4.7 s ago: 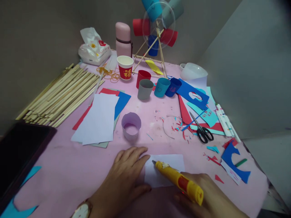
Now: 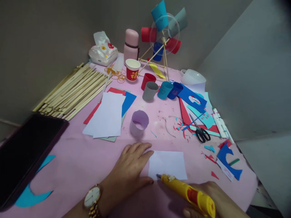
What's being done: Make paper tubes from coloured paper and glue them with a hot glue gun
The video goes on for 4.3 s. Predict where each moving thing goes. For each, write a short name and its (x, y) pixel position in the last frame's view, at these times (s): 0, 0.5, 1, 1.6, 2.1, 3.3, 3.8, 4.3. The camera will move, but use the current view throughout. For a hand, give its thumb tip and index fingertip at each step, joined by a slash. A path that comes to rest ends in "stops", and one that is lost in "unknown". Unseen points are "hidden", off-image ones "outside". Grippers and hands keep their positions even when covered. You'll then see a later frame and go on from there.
yellow hot glue gun: hidden hidden (182, 191) (176, 175) (182, 172) (176, 174) (182, 188) hidden

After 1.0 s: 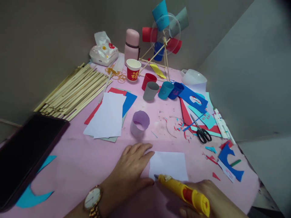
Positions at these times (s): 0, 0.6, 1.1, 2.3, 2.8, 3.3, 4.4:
yellow hot glue gun: (183, 192) (176, 176) (183, 173) (177, 175) (182, 189) hidden (210, 178)
lilac paper tube: (140, 124) (140, 124) (140, 124) (140, 124) (140, 124) (140, 124) (133, 119)
left hand: (148, 180)/(154, 155) (150, 179)/(155, 155) (148, 182)/(155, 154) (148, 182)/(154, 154) (148, 182)/(154, 154) (147, 177)/(154, 153) (150, 120)/(121, 96)
right hand: (182, 207)/(186, 212) (171, 190)/(180, 198) (177, 185)/(188, 197) (169, 188)/(182, 196) (179, 209)/(185, 213) unknown

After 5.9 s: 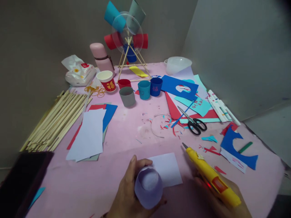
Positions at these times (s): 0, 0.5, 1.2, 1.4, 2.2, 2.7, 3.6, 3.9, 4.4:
yellow hot glue gun: (211, 176) (211, 175) (211, 174) (211, 174) (211, 173) (212, 170) stops
left hand: (159, 193)/(132, 156) (160, 192)/(133, 157) (157, 190)/(133, 158) (157, 189)/(133, 158) (154, 195)/(126, 153) (160, 198)/(137, 157) stops
right hand: (196, 179)/(195, 172) (195, 178)/(193, 170) (194, 179)/(193, 173) (194, 179)/(193, 173) (197, 174)/(199, 182) (199, 175)/(197, 170) (199, 174)/(197, 171) (198, 175)/(198, 171) (199, 174)/(198, 169)

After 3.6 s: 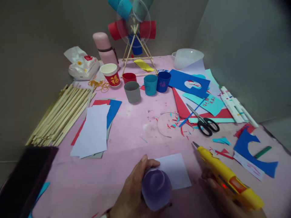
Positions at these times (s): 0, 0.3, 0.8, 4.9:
yellow hot glue gun: (226, 176) (227, 176) (226, 176) (220, 172)

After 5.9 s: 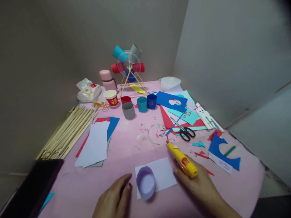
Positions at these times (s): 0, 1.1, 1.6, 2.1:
yellow hot glue gun: (183, 160) (179, 154) (177, 142) (171, 131)
lilac paper tube: (146, 183) (146, 183) (140, 148) (135, 137)
small white paper rectangle: (157, 176) (156, 168) (154, 151) (147, 139)
left hand: (129, 182)/(133, 176) (130, 170)/(138, 166) (132, 169)/(137, 169) unknown
right hand: (176, 169)/(176, 167) (167, 162)/(171, 162) (164, 145)/(168, 146) (158, 134)/(163, 133)

